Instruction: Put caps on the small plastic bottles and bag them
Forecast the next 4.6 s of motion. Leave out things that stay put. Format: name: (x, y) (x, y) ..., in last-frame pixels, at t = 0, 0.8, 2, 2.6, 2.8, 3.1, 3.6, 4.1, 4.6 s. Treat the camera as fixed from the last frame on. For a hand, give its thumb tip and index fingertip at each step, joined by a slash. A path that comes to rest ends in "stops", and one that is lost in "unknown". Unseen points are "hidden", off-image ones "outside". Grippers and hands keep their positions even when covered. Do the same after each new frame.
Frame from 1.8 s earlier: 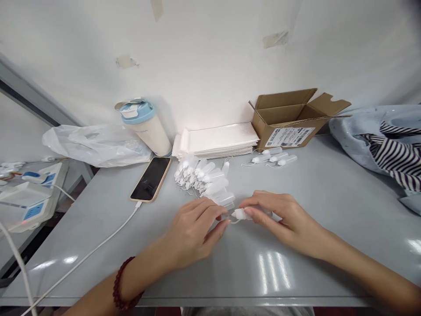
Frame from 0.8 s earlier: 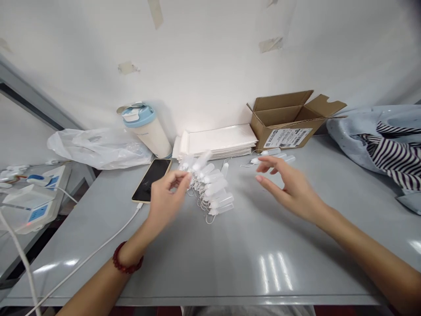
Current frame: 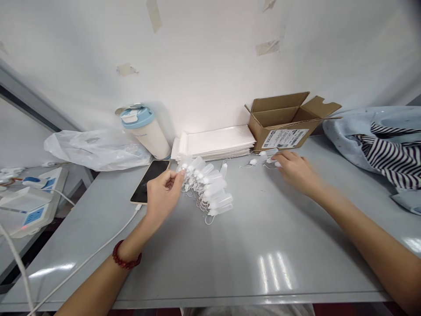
small clear plastic bottle with white cap: (223, 170) (221, 172) (251, 208) (252, 206) (252, 212) (251, 216) (251, 217) (250, 218) (251, 222)
left hand: (185, 173)/(180, 188) (185, 176)/(181, 193) (221, 213)/(225, 213) (223, 217)/(226, 217) (221, 215)/(226, 216) (223, 219)/(229, 220) (224, 219)/(229, 221) (225, 223)/(232, 225) (229, 223)/(231, 229)
right hand: (282, 166)/(271, 161) (232, 169)/(221, 169) (249, 214)/(246, 212) (249, 208)/(247, 208) (246, 212)/(247, 213) (244, 218)/(245, 219) (244, 219)/(244, 219) (241, 219)/(241, 217) (243, 218)/(239, 215)

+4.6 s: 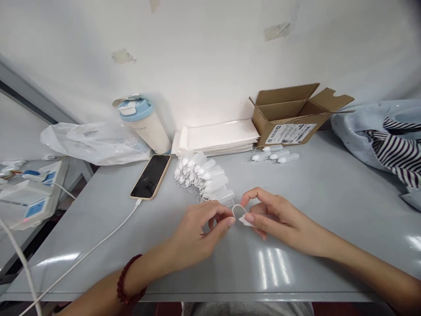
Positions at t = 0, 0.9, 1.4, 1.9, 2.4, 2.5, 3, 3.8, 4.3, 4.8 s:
small clear plastic bottle with white cap: (255, 221) (253, 224) (252, 220) (196, 161) hidden hidden hidden hidden hidden hidden
small clear plastic bottle with white cap: (279, 154) (279, 154) (279, 154) (279, 154) (280, 157) (280, 157) (266, 181) (257, 211) (258, 210) (258, 216)
left hand: (231, 220)/(233, 227) (225, 213)/(233, 230) (225, 222)/(228, 229) (190, 171)/(190, 176) (191, 172)/(186, 179) (191, 174)/(187, 180) (210, 196)/(210, 197) (229, 219)/(232, 216) (227, 217)/(231, 220) (229, 216)/(233, 225)
right hand: (245, 215)/(242, 212) (245, 213)/(237, 212) (244, 205)/(239, 201) (283, 158)/(278, 152) (285, 161)/(280, 157) (284, 163)/(280, 160) (262, 177)/(255, 176) (250, 201)/(240, 200) (251, 203)/(242, 202) (250, 210)/(239, 209)

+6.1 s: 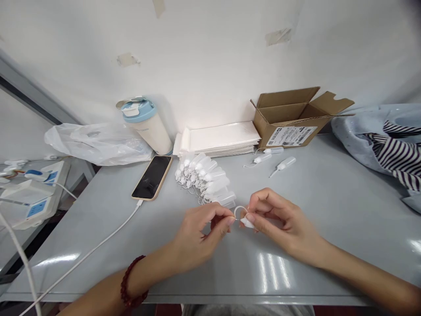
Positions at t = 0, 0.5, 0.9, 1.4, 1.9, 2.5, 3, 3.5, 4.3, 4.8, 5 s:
small clear plastic bottle with white cap: (255, 224) (256, 227) (256, 211) (253, 213) (251, 214) (253, 212) (243, 201) (208, 169) hidden hidden hidden
small clear plastic bottle with white cap: (285, 163) (285, 163) (285, 163) (285, 163) (285, 163) (285, 163) (285, 163) (283, 168) (280, 174) (261, 198) (260, 203)
left hand: (229, 219)/(234, 227) (234, 222)/(237, 232) (224, 206)/(229, 213) (228, 213)/(228, 223) (228, 210)/(228, 222) (226, 212)/(230, 221) (215, 205)/(221, 208) (196, 180)/(198, 182) (200, 185)/(199, 194) (220, 208)/(224, 197) (223, 210)/(229, 201)
right hand: (248, 213)/(251, 215) (249, 217)/(251, 221) (250, 211)/(246, 200) (248, 217)/(247, 213) (246, 217)/(247, 216) (247, 214)/(248, 212) (248, 210)/(246, 192) (292, 170)/(272, 161) (279, 174)/(270, 175) (260, 203)/(247, 196) (258, 208)/(244, 201)

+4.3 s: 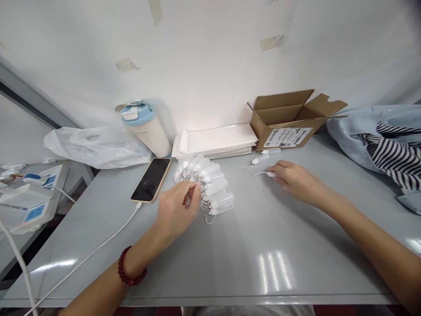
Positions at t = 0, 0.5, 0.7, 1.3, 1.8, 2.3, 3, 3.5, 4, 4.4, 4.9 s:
small clear plastic bottle with white cap: (278, 175) (258, 199) (256, 204) (254, 212) (254, 215) (254, 217) (254, 223) (252, 218) (247, 211) (246, 214) (248, 208)
left hand: (198, 187)/(197, 196) (219, 209)/(223, 199) (221, 211)/(227, 202) (223, 210)/(228, 212) (226, 214)/(232, 221) (226, 217)/(231, 223) (228, 226)/(235, 226) (231, 225)/(234, 217) (222, 212)/(224, 219) (226, 215)/(226, 226) (221, 207)/(227, 217)
right hand: (277, 175)/(267, 175) (257, 204)/(245, 196) (255, 209)/(242, 202) (255, 217)/(236, 204) (255, 220)/(236, 204) (253, 223)/(235, 210) (253, 228)/(245, 224) (251, 224)/(245, 220) (246, 217)/(236, 208) (248, 221)/(236, 212) (249, 216)/(238, 207)

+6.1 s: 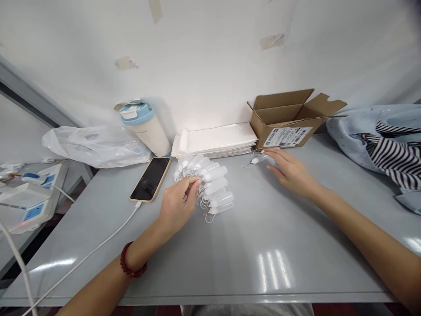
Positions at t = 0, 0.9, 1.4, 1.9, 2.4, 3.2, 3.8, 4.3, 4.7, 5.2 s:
small clear plastic bottle with white cap: (259, 159) (263, 165) (252, 187) (251, 195) (248, 206) (247, 213) (246, 219) (241, 202) (240, 207) (244, 202)
left hand: (197, 183)/(200, 188) (198, 187)/(202, 187) (217, 206)/(218, 194) (217, 206)/(221, 206) (222, 207)/(225, 214) (222, 213)/(227, 217) (218, 209)/(229, 216) (218, 203)/(219, 212) (219, 208)/(221, 217) (219, 209)/(225, 211)
right hand: (269, 165)/(261, 154) (266, 167)/(260, 166) (259, 181)/(253, 189) (247, 200)/(246, 201) (245, 204)/(255, 221) (242, 208)/(254, 230) (241, 207)/(257, 233) (242, 205)/(239, 213) (242, 207)/(238, 216) (248, 200)/(242, 208)

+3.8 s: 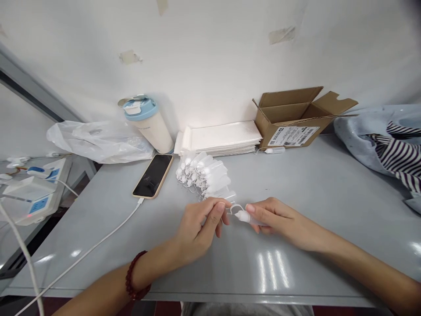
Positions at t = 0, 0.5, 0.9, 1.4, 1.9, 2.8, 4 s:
small clear plastic bottle with white cap: (252, 219) (246, 202) (245, 207) (249, 201) (248, 204) (206, 162) hidden
small clear plastic bottle with white cap: (275, 150) (275, 150) (275, 150) (275, 150) (275, 150) (275, 150) (255, 181)
left hand: (221, 208)/(232, 214) (221, 202)/(222, 211) (222, 207)/(224, 216) (222, 208)/(228, 210) (223, 210)/(227, 216) (193, 172)/(194, 172) (213, 197)/(217, 188)
right hand: (245, 206)/(260, 233) (246, 204)/(242, 212) (245, 206)/(241, 215) (252, 199)/(245, 207) (250, 201)/(247, 211) (282, 160)/(275, 149) (265, 184)/(252, 178)

